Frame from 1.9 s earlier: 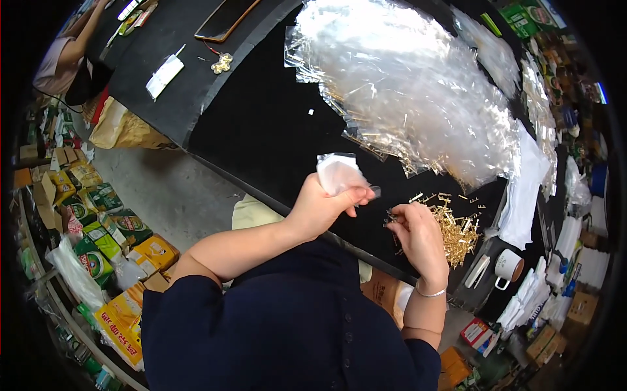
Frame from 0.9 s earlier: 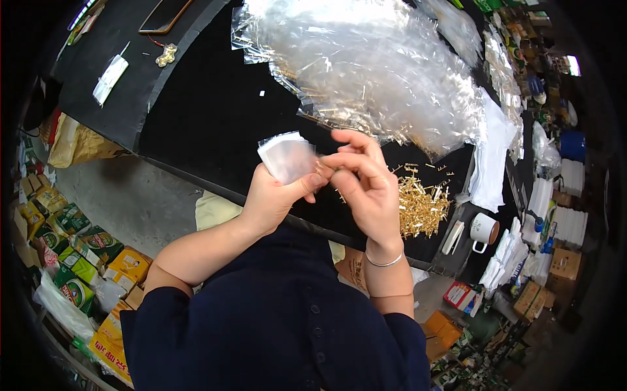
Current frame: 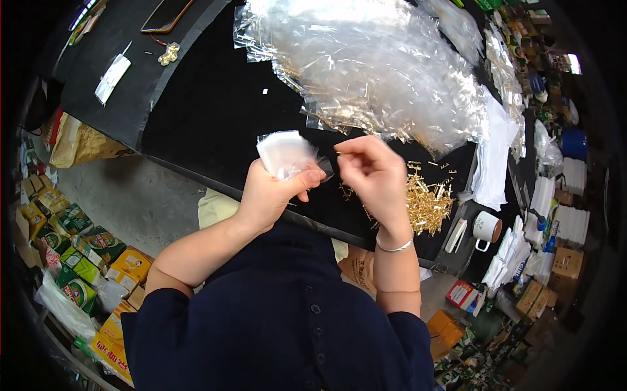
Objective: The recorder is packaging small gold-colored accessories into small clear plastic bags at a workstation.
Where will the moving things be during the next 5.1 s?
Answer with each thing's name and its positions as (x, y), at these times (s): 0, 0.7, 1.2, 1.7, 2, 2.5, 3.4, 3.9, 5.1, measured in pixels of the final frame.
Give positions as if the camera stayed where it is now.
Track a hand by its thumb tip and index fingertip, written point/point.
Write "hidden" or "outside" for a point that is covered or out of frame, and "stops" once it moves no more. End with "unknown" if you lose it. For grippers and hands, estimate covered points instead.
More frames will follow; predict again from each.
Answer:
stack of small clear plastic bags: (287, 154) (281, 148) (297, 161) (297, 165) (298, 166) (284, 156) (265, 151) (283, 159) (353, 117)
small clear plastic bag: hidden hidden hidden hidden hidden hidden (326, 152) (343, 140) hidden
left hand: (319, 171)/(315, 165) (304, 157)/(309, 154) (328, 179)/(323, 171) (330, 186)/(325, 175) (330, 187)/(326, 175) (305, 164)/(307, 163) (304, 162)/(300, 147) (319, 171)/(318, 165) (361, 124)/(363, 132)
right hand: (341, 160)/(340, 148) (371, 155)/(375, 143) (363, 175)/(364, 164) (358, 178)/(358, 165) (336, 186)/(336, 172) (354, 178)/(358, 167) (337, 159)/(339, 148) (343, 189)/(347, 181) (393, 192)/(407, 166)

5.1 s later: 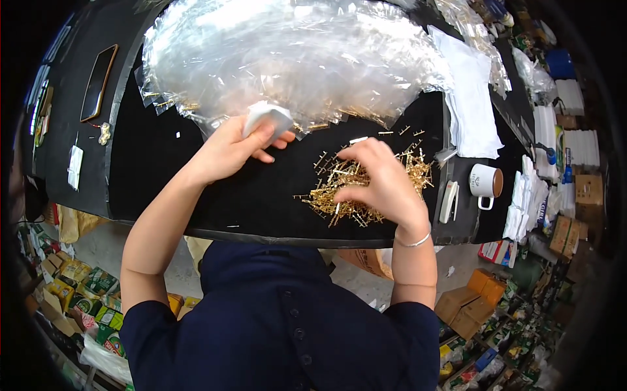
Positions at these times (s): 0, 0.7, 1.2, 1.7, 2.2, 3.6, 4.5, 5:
stack of small clear plastic bags: (267, 121) (209, 176) (227, 172) (206, 169) (219, 176) (224, 177) (219, 175) (222, 180)
left hand: (275, 126)/(288, 131) (247, 175)/(243, 170) (261, 179)/(257, 171) (229, 167)/(236, 158) (251, 177)/(250, 172) (255, 183)/(254, 171) (251, 182)/(249, 174) (251, 184)/(252, 177)
right hand: (341, 183)/(347, 149) (287, 176)/(285, 170) (279, 171)/(272, 160) (284, 137)/(288, 119) (277, 154)/(275, 143) (258, 183)/(246, 165) (266, 174)/(259, 161) (256, 169)/(247, 159)

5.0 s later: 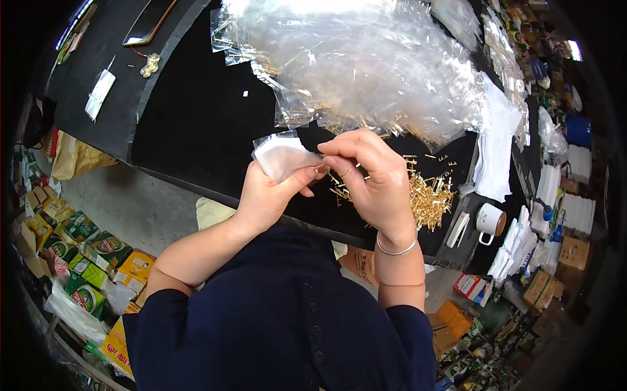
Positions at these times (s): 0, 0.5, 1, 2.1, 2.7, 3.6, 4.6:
stack of small clear plastic bags: (283, 156) (276, 151) (275, 153) (250, 145) (280, 159) (279, 163) (242, 152)
small gold pin: (321, 166) (333, 158) (340, 156) hidden hidden hidden hidden
left hand: (316, 169)/(315, 162) (317, 171)/(309, 164) (317, 176)/(309, 162) (270, 147)/(281, 144) (315, 178)/(309, 175) (312, 171)/(311, 170) (282, 163)/(279, 157)
right hand: (335, 157)/(333, 145) (346, 153)/(351, 129) (347, 151)/(366, 109) (352, 128)/(353, 105) (334, 174)/(339, 163) (357, 171)/(350, 158) (314, 196)/(302, 185)

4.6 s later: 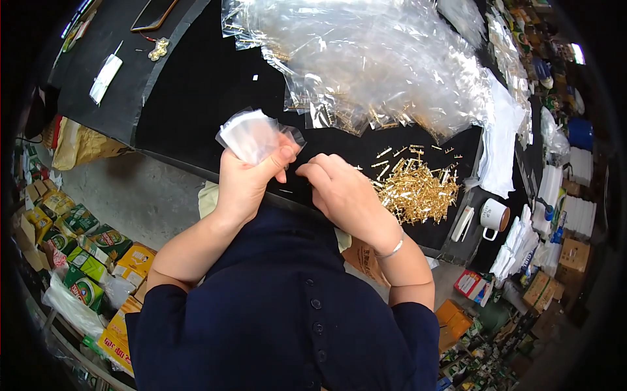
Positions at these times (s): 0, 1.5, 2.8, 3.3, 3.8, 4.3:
stack of small clear plastic bags: (250, 136) (288, 153) (244, 120) (288, 85) (298, 80) (279, 34)
small clear plastic bag: hidden hidden (345, 160) (328, 130) (327, 120) hidden
left hand: (290, 147)/(287, 142) (321, 171)/(319, 157) (258, 118)/(273, 119) (295, 87)/(300, 90) (303, 82)/(301, 90) (275, 38)/(275, 43)
right hand: (321, 183)/(309, 171) (329, 178)/(324, 158) (366, 143)/(363, 136) (353, 132)/(354, 129) (352, 128)/(354, 118) (284, 88)/(283, 71)

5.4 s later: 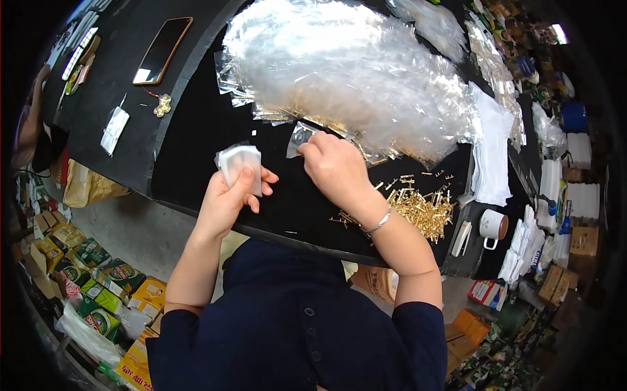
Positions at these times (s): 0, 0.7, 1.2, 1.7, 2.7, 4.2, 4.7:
stack of small clear plastic bags: (240, 166) (256, 177) (232, 173) (235, 165) (215, 159) (244, 167) (245, 166)
small clear plastic bag: hidden hidden (269, 173) (270, 169) (279, 121) hidden hidden
small gold pin: hidden hidden (316, 182) (292, 157) hidden hidden hidden
left hand: (250, 164)/(264, 171) (264, 177)/(283, 183) (259, 175)/(262, 177) (269, 174)/(264, 168) (239, 159)/(245, 151) (276, 177)/(275, 167) (267, 169)/(270, 164)
right hand: (311, 157)/(307, 144) (359, 213)/(367, 188) (316, 187)/(317, 177) (306, 156)/(306, 153) (298, 126)/(296, 109) (285, 164)/(279, 152) (318, 152)/(315, 135)

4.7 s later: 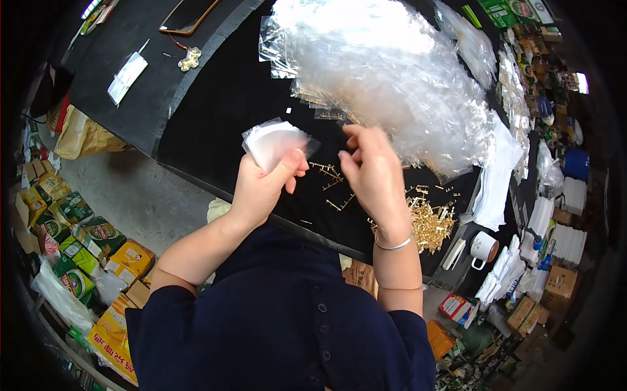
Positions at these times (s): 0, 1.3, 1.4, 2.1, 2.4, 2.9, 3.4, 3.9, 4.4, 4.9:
stack of small clear plastic bags: (274, 144) (258, 145) (260, 146) (253, 136) (263, 148) (282, 152) (270, 146) (279, 153) (297, 170) (298, 163)
small clear plastic bag: hidden (306, 151) (307, 155) (328, 126) (319, 126) stops
small gold pin: hidden hidden (314, 156) (321, 138) (316, 134) stops
small gold pin: hidden hidden hidden hidden hidden hidden hidden (325, 163) (341, 174) (356, 184)
left hand: (299, 153)/(300, 147) (295, 152)/(296, 144) (299, 157)/(297, 151) (287, 140)/(287, 132) (302, 157)/(301, 152) (316, 174)/(314, 161) (294, 153)/(298, 149) (317, 174)/(312, 165) (326, 185)/(321, 176) (327, 188)/(322, 176)
right hand: (351, 145)/(352, 128) (320, 163)/(313, 151) (324, 155)/(320, 145) (348, 136)/(352, 122) (336, 163)/(331, 150) (331, 165)/(330, 157) (335, 161)/(334, 146) (338, 166)/(336, 156) (330, 181)/(331, 169) (367, 184)/(368, 176)

